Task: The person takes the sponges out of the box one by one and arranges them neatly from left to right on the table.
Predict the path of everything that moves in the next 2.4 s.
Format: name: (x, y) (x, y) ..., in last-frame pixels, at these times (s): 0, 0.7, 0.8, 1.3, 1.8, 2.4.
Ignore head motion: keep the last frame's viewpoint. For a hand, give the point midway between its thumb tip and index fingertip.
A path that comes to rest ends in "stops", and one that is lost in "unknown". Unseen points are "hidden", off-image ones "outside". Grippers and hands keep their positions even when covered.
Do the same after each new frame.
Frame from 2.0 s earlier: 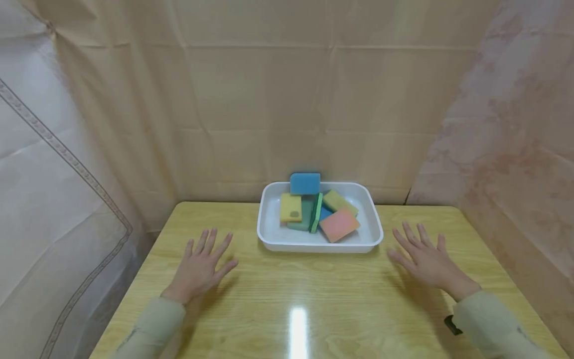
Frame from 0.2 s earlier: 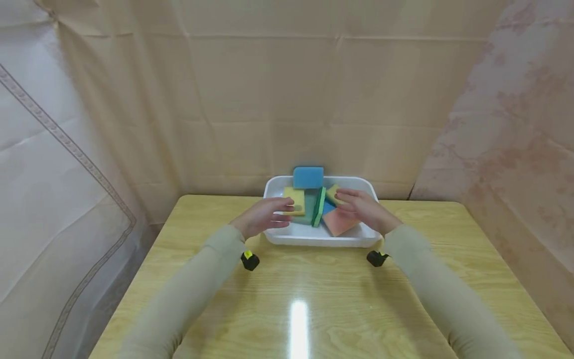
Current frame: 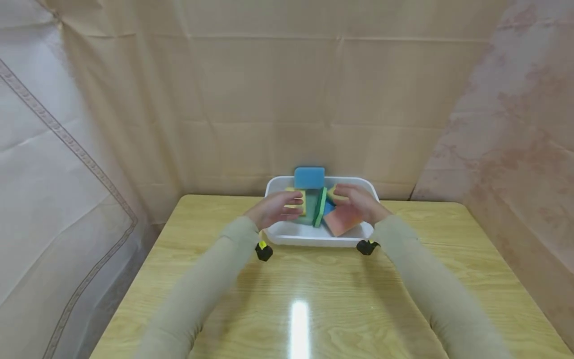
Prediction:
left hand: (302, 196) (310, 195) (311, 195) (321, 199) (322, 200) (323, 190)
right hand: (337, 188) (321, 193) (321, 194) (321, 198) (322, 197) (327, 186)

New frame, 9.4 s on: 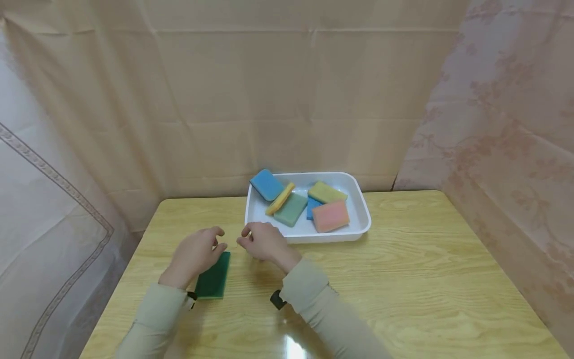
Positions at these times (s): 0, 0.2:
left hand: (226, 242) (236, 231)
right hand: (241, 239) (255, 223)

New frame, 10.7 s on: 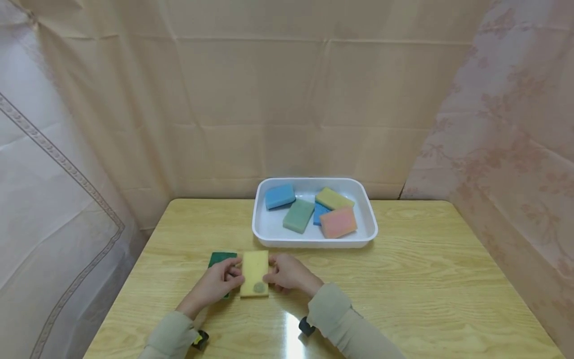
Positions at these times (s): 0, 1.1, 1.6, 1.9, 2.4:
left hand: (244, 268) (245, 271) (245, 271) (243, 269) (252, 256)
right hand: (265, 272) (264, 271) (263, 272) (264, 273) (273, 243)

